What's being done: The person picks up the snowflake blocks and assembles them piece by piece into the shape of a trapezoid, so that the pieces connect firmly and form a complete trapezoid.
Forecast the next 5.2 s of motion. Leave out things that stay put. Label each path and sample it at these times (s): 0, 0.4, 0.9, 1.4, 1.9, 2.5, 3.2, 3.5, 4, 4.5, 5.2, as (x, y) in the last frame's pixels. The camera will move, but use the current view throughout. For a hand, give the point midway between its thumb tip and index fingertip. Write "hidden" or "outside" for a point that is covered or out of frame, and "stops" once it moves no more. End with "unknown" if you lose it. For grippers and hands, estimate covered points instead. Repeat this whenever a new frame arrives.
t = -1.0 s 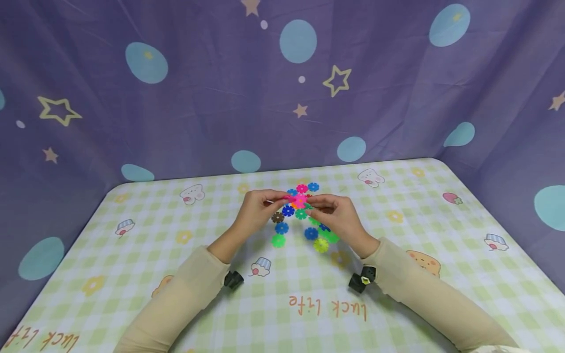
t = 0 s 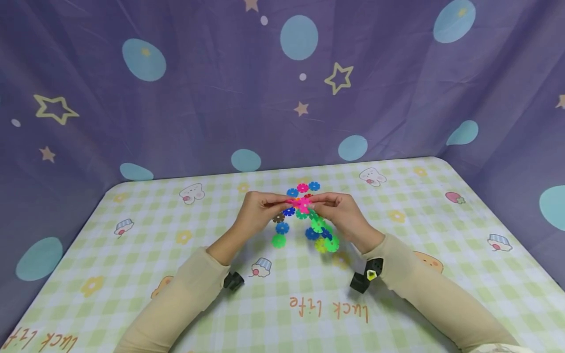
chain of interlocked snowflake blocks: (318, 224) (318, 227) (321, 232) (320, 228) (318, 231) (324, 230) stops
pink snowflake block: (294, 202) (294, 204) (297, 209) (295, 204) (295, 208) (307, 206) stops
left hand: (287, 203) (287, 205) (289, 211) (289, 205) (287, 208) (273, 234) (272, 243) stops
right hand: (304, 203) (302, 205) (306, 210) (301, 204) (303, 209) (314, 208) stops

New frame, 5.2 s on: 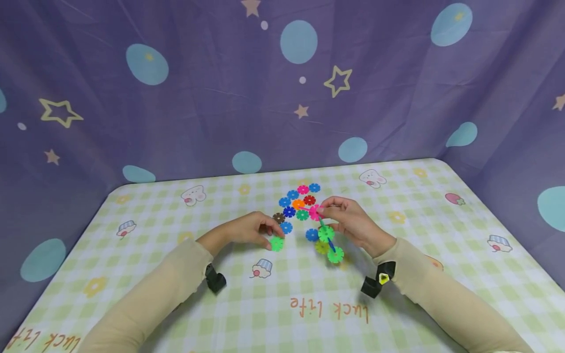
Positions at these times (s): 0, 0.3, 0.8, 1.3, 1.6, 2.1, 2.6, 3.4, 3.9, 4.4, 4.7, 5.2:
chain of interlocked snowflake blocks: (326, 231) (325, 230) (323, 225) (322, 225) (320, 225) (321, 224) (322, 224) (320, 224) (321, 219) stops
light green snowflake block: (276, 243) (275, 241) (274, 241) (279, 207) (284, 204) (288, 204) (290, 204) (293, 204) (296, 204) (297, 207) stops
left hand: (273, 243) (271, 243) (270, 239) (273, 206) (276, 203) (280, 201) (281, 202) (285, 203) (287, 204) (288, 207) stops
right hand: (315, 210) (315, 209) (313, 208) (310, 210) (308, 210) (309, 209) (311, 208) (307, 208) (297, 209) stops

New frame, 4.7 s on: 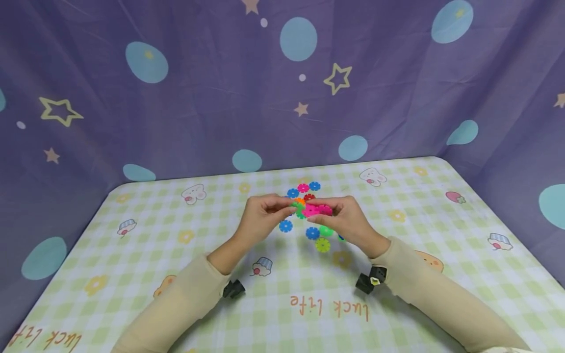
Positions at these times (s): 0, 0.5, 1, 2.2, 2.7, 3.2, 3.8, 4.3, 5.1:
chain of interlocked snowflake blocks: (323, 213) (323, 214) (325, 211) (330, 222) (329, 221) stops
pink snowflake block: (312, 210) (312, 211) (315, 207) (322, 215) (322, 214) (322, 213) (322, 211) (322, 212) (321, 215)
light green snowflake block: (298, 207) (299, 207) (302, 203) (311, 209) (310, 207) (311, 206) (312, 203) (311, 204) (311, 208)
brown snowflake block: (278, 217) (278, 217) (278, 217) (278, 217) (278, 217) (275, 217) (282, 199) (295, 201) (297, 206)
left hand: (290, 208) (291, 208) (292, 205) (270, 213) (272, 216) (272, 216) (278, 199) (291, 203) (295, 206)
right hand: (300, 210) (299, 211) (301, 206) (309, 208) (308, 208) (309, 206) (310, 203) (310, 204) (308, 208)

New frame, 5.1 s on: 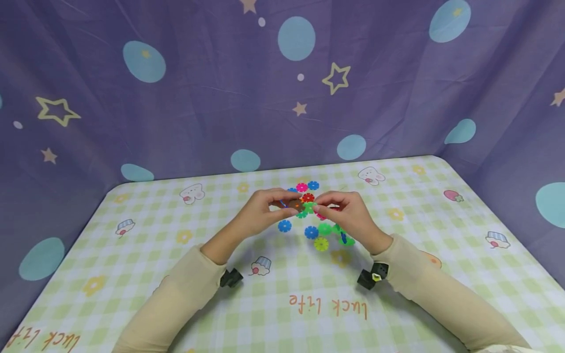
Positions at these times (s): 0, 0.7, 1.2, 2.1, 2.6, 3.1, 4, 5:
brown snowflake block: (296, 205) (299, 210) (301, 212) (304, 197) (299, 201) (298, 203) (304, 200) (305, 202)
light blue snowflake block: (284, 226) (284, 226) (284, 226) (284, 226) (285, 225) (280, 225) (285, 211) (291, 200)
left hand: (294, 205) (297, 210) (301, 213) (281, 214) (282, 226) (279, 226) (281, 209) (284, 198)

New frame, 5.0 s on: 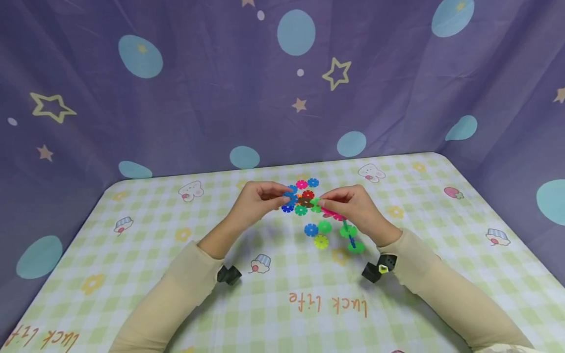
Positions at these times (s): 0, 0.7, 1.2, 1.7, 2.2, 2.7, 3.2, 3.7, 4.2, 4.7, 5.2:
light green snowflake block: (317, 205) (317, 203) (317, 199) (317, 201) (318, 202) (316, 208) (315, 210) (319, 210) (319, 212) (321, 215) (323, 220)
brown snowflake block: (305, 200) (306, 198) (307, 194) (306, 196) (307, 199) (306, 202) (304, 204) (308, 205) (308, 205) (310, 207) (313, 210)
light blue snowflake block: (290, 198) (293, 199) (294, 197) (292, 194) (294, 193) (294, 197) (294, 198) (297, 199) (297, 201) (299, 203) (300, 206)
left hand: (284, 196) (286, 198) (288, 195) (287, 192) (288, 191) (291, 193) (290, 192) (293, 195) (293, 197) (294, 200) (295, 202)

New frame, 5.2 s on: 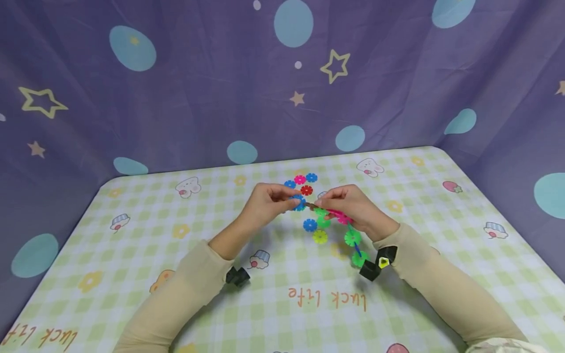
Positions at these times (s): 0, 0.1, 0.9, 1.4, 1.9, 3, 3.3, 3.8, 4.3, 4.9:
chain of interlocked snowflake blocks: (338, 217) (338, 218) (339, 219) (337, 222) (340, 223) (333, 228) (327, 243) (329, 246) (331, 251) (331, 252)
pink snowflake block: (334, 213) (334, 214) (334, 215) (332, 219) (334, 220) (326, 223) (321, 234) (323, 236) (326, 242) (326, 243)
light green snowflake block: (322, 216) (321, 217) (321, 218) (321, 219) (322, 220) (315, 216) (312, 225) (318, 225) (320, 231) (321, 231)
brown snowflake block: (312, 206) (311, 207) (311, 208) (310, 210) (311, 211) (306, 210) (307, 214) (312, 214) (315, 219) (316, 219)
light blue snowflake block: (299, 202) (299, 203) (299, 206) (298, 205) (301, 208) (298, 201) (300, 204) (308, 204) (309, 209) (312, 208)
left hand: (294, 198) (294, 200) (293, 203) (291, 203) (295, 206) (290, 194) (293, 196) (282, 201) stops
right hand: (310, 203) (309, 205) (309, 207) (307, 209) (309, 210) (299, 206) (298, 204) (307, 204) (307, 210) (307, 209)

